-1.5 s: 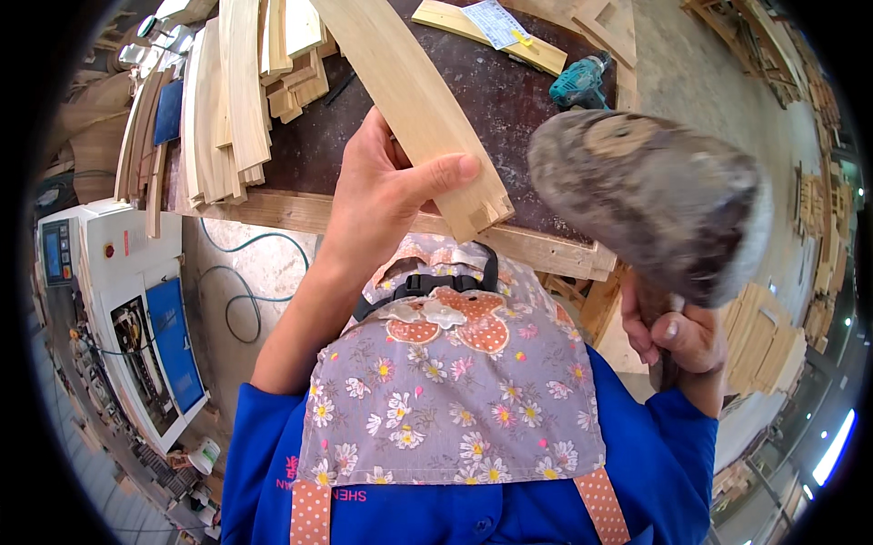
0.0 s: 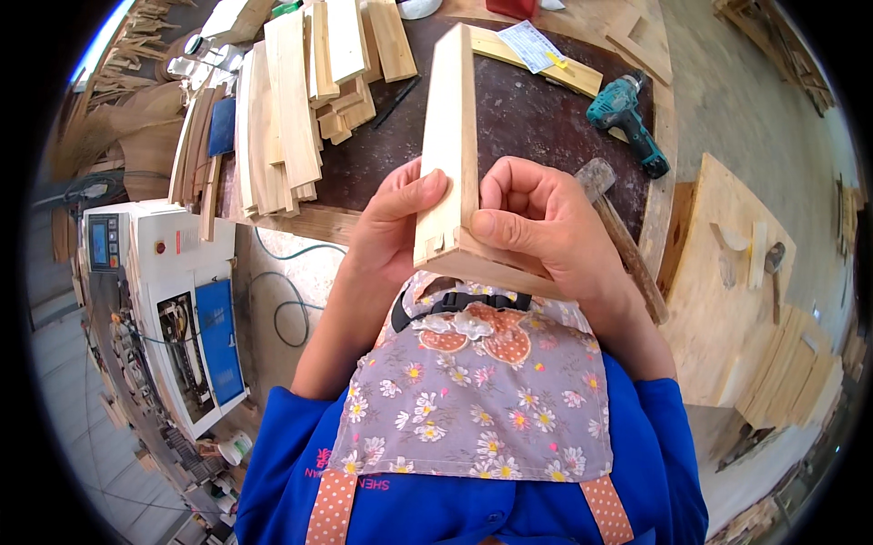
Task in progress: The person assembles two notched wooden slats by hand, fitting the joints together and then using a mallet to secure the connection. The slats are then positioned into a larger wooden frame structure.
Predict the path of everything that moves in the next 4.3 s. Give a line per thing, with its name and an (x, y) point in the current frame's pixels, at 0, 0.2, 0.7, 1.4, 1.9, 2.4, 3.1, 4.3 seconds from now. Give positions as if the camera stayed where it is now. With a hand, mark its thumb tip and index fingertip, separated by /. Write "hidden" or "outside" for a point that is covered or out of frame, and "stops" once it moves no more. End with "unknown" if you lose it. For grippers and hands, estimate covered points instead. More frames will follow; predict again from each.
L-shaped pair of joined wooden slats: (450, 198) (448, 196) (451, 199) (460, 186) (466, 187) (488, 197) (513, 198) (484, 203)
left hand: (432, 175)/(467, 158) (421, 154)/(465, 157) (427, 158)/(469, 166) (456, 228)/(472, 170) (452, 224)/(475, 170) (485, 248)/(493, 176) (480, 283)/(505, 165) (464, 283)/(489, 186)
right hand: (476, 219)/(492, 218) (478, 232)/(487, 224) (483, 281)/(488, 247) (492, 283)/(490, 248) (498, 270)/(506, 251) (526, 233)/(531, 230) (561, 247)/(561, 246) (544, 216)/(539, 255)

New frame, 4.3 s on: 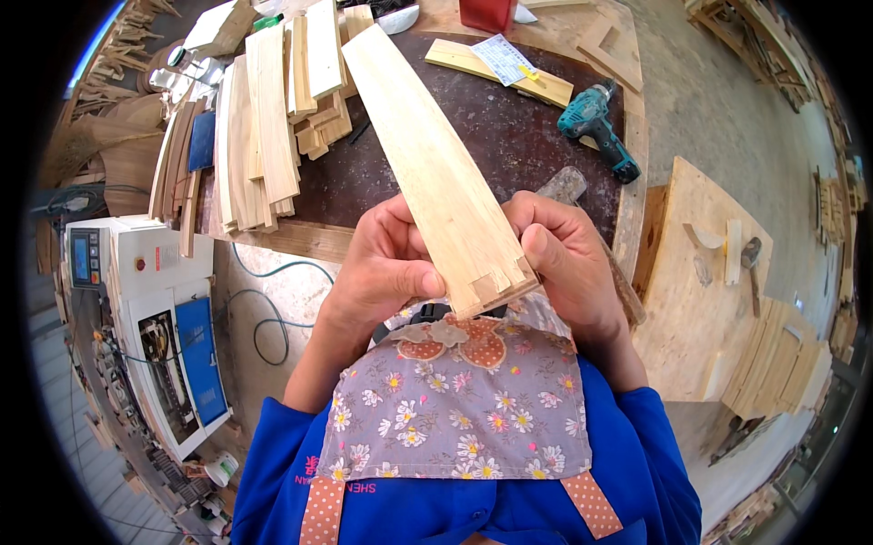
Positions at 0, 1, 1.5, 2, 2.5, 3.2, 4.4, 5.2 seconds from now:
L-shaped pair of joined wooden slats: (457, 211) (412, 227) (419, 231) (437, 253) (499, 322) (511, 338) (507, 332) (472, 270)
left hand: (440, 288)/(462, 195) (393, 213)/(437, 183) (421, 252)/(438, 193) (415, 251)/(396, 163) (471, 337)/(461, 295) (485, 357)/(482, 323) (475, 347)/(468, 319) (403, 208)/(414, 186)
right hand: (515, 221)/(512, 260) (475, 286)/(483, 261) (495, 273)/(490, 246) (516, 289)/(516, 266) (516, 310)/(542, 272) (519, 312)/(550, 278) (516, 305)/(549, 280) (504, 298)/(572, 260)

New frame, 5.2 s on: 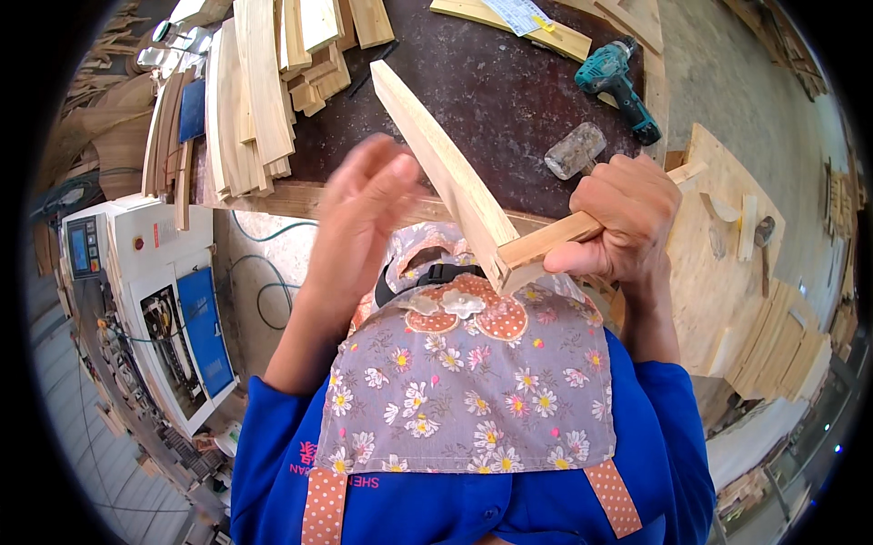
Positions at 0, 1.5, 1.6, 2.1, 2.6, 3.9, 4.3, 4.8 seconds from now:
L-shaped pair of joined wooden slats: (488, 232) (468, 201) (472, 203) (473, 210) (480, 206) (465, 213) (460, 207) (455, 207)
left hand: (409, 161)/(420, 136) (469, 125)/(496, 132) (470, 122)/(496, 124) (481, 136)/(502, 121) (498, 119)/(515, 136) (498, 134)/(497, 168) (478, 115)/(479, 135) (473, 119)/(475, 138)
right hand: (525, 264)/(601, 224) (491, 228)/(470, 273) (496, 233)/(471, 274) (508, 252)/(463, 265) (488, 300)/(470, 276) (485, 264)/(464, 296) (461, 290)/(468, 268) (457, 293)/(469, 267)

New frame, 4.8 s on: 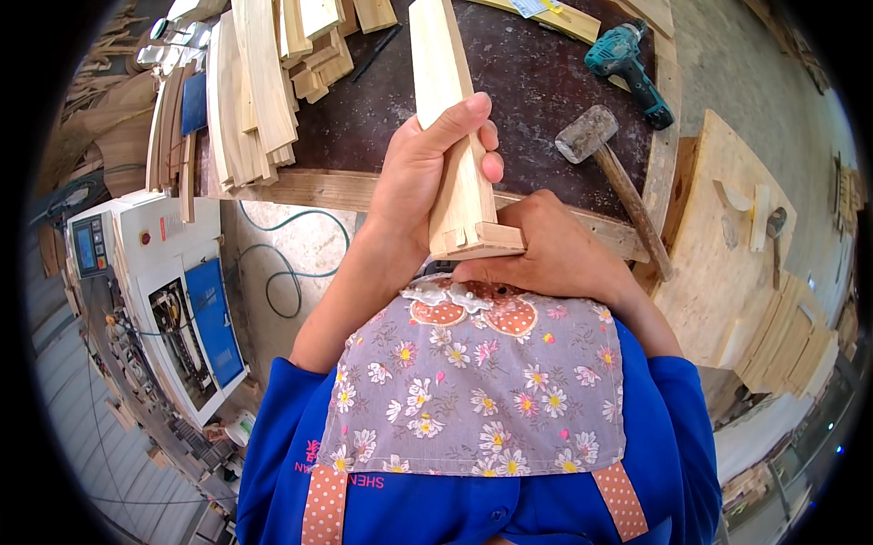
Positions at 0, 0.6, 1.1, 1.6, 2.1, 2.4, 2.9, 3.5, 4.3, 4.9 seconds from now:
L-shaped pair of joined wooden slats: (462, 191) (465, 192) (451, 181) (449, 150) (509, 191) (501, 183) (479, 160) (473, 157) (502, 185) (467, 195)
left hand: (480, 98)/(483, 118) (484, 99)/(487, 133) (443, 80)/(455, 111) (359, 106)/(373, 72) (419, 213)/(403, 170) (423, 203)/(411, 157) (434, 183)/(441, 128) (429, 176)/(436, 126) (450, 192)/(455, 129) (439, 122)/(469, 108)
right hand: (465, 280)/(478, 253) (482, 281)/(489, 257) (534, 142)/(510, 179) (515, 149)/(461, 159) (580, 176)/(510, 149) (568, 159)/(510, 146) (563, 138)/(516, 152) (558, 147)/(512, 159) (541, 183)/(505, 154) (498, 222)/(495, 194)

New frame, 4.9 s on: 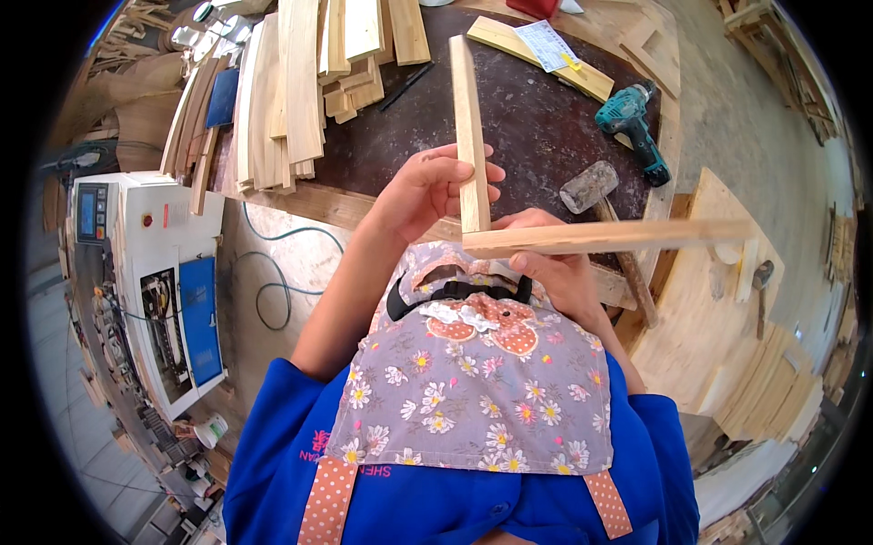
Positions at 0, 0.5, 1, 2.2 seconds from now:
L-shaped pair of joined wooden slats: (480, 232) (461, 195) (464, 195) (478, 184)
left hand: (464, 162)/(490, 153) (439, 146)/(450, 136) (434, 155)/(440, 151) (438, 200)/(441, 187)
right hand: (506, 259)/(506, 233) (500, 197)/(488, 198) (502, 192)/(488, 195) (512, 169)/(501, 179)

